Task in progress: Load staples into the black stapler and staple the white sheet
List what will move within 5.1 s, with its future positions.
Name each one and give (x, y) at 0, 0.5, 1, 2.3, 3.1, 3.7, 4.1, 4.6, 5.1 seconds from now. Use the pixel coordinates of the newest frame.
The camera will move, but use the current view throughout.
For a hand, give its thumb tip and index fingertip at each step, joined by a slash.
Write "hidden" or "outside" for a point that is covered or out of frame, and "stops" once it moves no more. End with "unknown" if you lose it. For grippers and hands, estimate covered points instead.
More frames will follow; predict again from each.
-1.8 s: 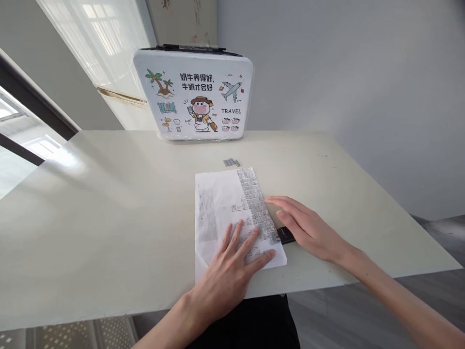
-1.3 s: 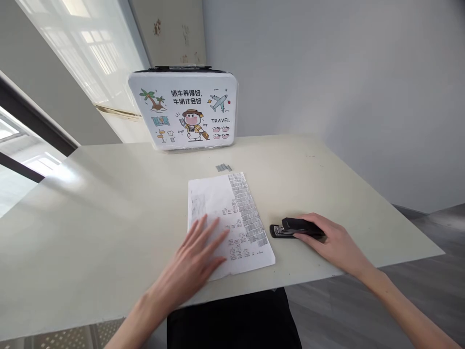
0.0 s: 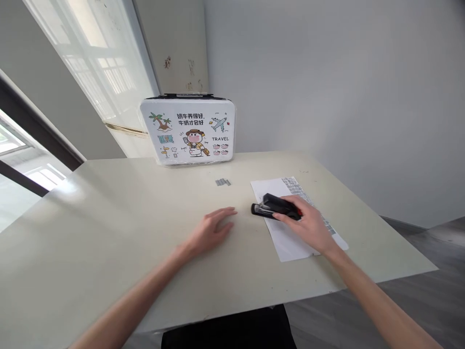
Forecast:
black stapler: (276, 207) (229, 205) (230, 208) (223, 210) (229, 204) (231, 201) (234, 202) (233, 203) (216, 192)
left hand: (233, 225)/(238, 214) (193, 204)/(194, 212) (195, 206)/(195, 213) (198, 198)/(211, 198) (200, 200)/(208, 200) (204, 201)/(211, 201) (198, 200)/(203, 197) (215, 212)/(223, 201) (200, 209)/(203, 198)
right hand: (276, 212)/(278, 204) (229, 209)/(230, 201) (247, 195)/(244, 194) (242, 211)/(228, 214) (245, 207)/(232, 210) (249, 206)/(236, 206) (242, 206)/(238, 203) (241, 208)/(236, 206) (217, 197)/(221, 192)

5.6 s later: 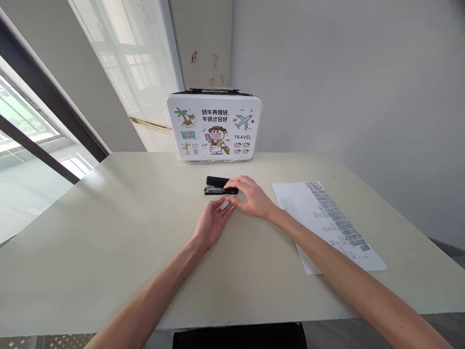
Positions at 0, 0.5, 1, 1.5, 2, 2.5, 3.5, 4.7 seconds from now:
black stapler: (220, 186) (223, 185) (223, 185) (223, 185) (223, 185) (223, 185) (223, 185) (262, 200)
white printed sheet: (321, 224) (321, 224) (321, 224) (324, 225) (297, 251) (257, 265) (233, 261) (224, 252)
strip of staples: (225, 205) (301, 207) (364, 208) (355, 204) stops
left hand: (220, 201)/(226, 197) (232, 202)/(244, 206) (237, 206)/(242, 209) (237, 209)/(221, 223) (243, 221)/(227, 227) (235, 221)/(220, 228) (214, 220)/(200, 226) (208, 218)/(196, 224)
right hand: (228, 196)/(224, 188) (272, 199)/(269, 197) (352, 201)/(354, 206) (316, 219)/(311, 206) (287, 246)/(284, 222) (249, 258)/(249, 230) (234, 253)/(234, 233) (265, 206)/(269, 198)

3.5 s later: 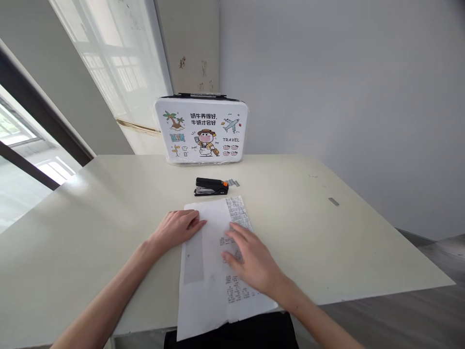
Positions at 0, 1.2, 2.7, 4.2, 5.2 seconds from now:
black stapler: (211, 187) (249, 201) (287, 220) (282, 224) (286, 221)
white printed sheet: (222, 260) (215, 249) stops
strip of staples: hidden (227, 185) (229, 183) (271, 217) (233, 215)
left hand: (204, 221)/(190, 228) (198, 220)/(186, 227) (229, 186)/(225, 184) (260, 219)/(260, 217) (236, 217)/(238, 210)
right hand: (223, 252)/(223, 233) (252, 206)/(256, 198) (309, 212)/(296, 213) (274, 220)/(270, 217) (308, 212)/(298, 215)

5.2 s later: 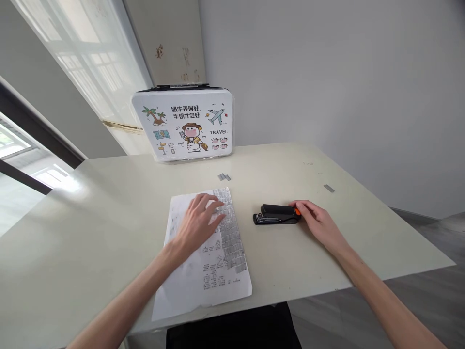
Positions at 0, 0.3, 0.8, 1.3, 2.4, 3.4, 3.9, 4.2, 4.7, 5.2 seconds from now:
black stapler: (277, 214) (277, 214) (278, 214) (278, 214) (278, 213) (278, 217) (277, 217) (277, 221) (272, 241) (269, 243)
strip of staples: (220, 212) (211, 212) (211, 211) (211, 211) (249, 215) hidden hidden hidden hidden hidden
left hand: (223, 214)/(225, 207) (258, 220)/(258, 211) (248, 220)/(246, 217) (211, 214)/(209, 209) (248, 215)/(248, 216) (259, 223)/(256, 220) (262, 223)/(257, 211) (224, 246)/(230, 228) (218, 319)/(227, 276) (209, 301)/(238, 282)
right hand: (298, 203)/(289, 207) (297, 205)/(289, 207) (284, 217)/(284, 208) (283, 217)/(283, 209) (284, 217)/(284, 208) (285, 218)/(282, 211) (286, 218)/(281, 211) (285, 221)/(281, 215) (283, 241)/(279, 234) (279, 216)/(268, 215)

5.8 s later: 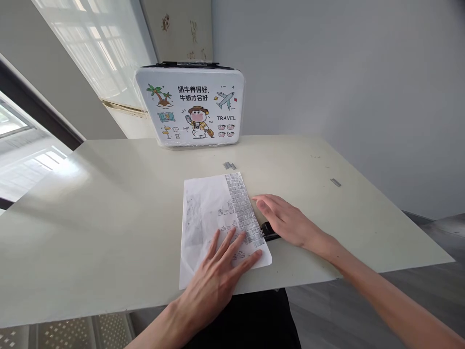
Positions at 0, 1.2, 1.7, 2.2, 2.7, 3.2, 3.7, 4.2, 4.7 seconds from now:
black stapler: (270, 231) (265, 231) (264, 232) (267, 232) (265, 232) (300, 222) (279, 232) (332, 228) (328, 217)
white printed sheet: (220, 226) (227, 215) (228, 216) (226, 216) (227, 216) (228, 217) (223, 220) (232, 226) (296, 192)
left hand: (222, 269)/(263, 252) (238, 255)/(269, 244) (240, 254)/(268, 244) (240, 255)/(268, 244) (239, 256)/(268, 244) (241, 256)/(270, 244) (242, 262)/(267, 250) (202, 267)/(215, 236) (289, 224)/(290, 205)
right hand: (258, 204)/(250, 202) (253, 208)/(248, 199) (252, 209)/(249, 200) (255, 206)/(250, 200) (253, 209)/(250, 202) (250, 212)/(246, 201) (275, 238)/(267, 226) (334, 235)/(332, 221) (331, 222)/(330, 209)

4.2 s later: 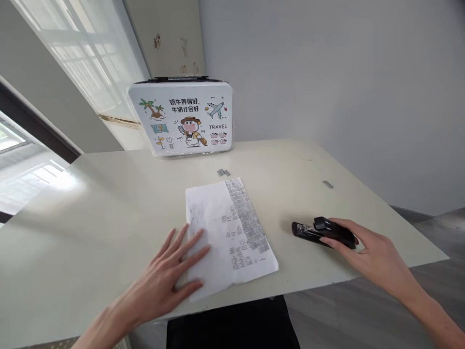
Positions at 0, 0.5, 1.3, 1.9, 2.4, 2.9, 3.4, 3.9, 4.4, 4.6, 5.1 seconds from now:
black stapler: (325, 233) (318, 222) (220, 202) (222, 203) (207, 209) (222, 192) (221, 196) (196, 180) stops
white printed sheet: (225, 235) (288, 197) (290, 201) stops
strip of staples: hidden hidden hidden hidden hidden hidden hidden (182, 212) (248, 203) (273, 200) (331, 192)
left hand: (197, 279)/(209, 246) (283, 230)/(284, 210) (186, 188)/(193, 193) (177, 187)/(185, 191) (184, 196)/(197, 193) (192, 201)/(197, 188) (201, 211)/(207, 193) (178, 193)/(189, 191) (183, 192)/(199, 195) (186, 193)/(199, 197) (190, 192)/(198, 196)
right hand: (326, 240)/(325, 225) (321, 227)/(320, 214) (228, 191)/(223, 193) (224, 208)/(225, 200) (219, 214)/(202, 217) (224, 199)/(223, 189) (220, 202)/(220, 192) (198, 182)/(197, 175) (196, 212)/(194, 211) (264, 193)/(263, 191) (325, 195)/(325, 190)

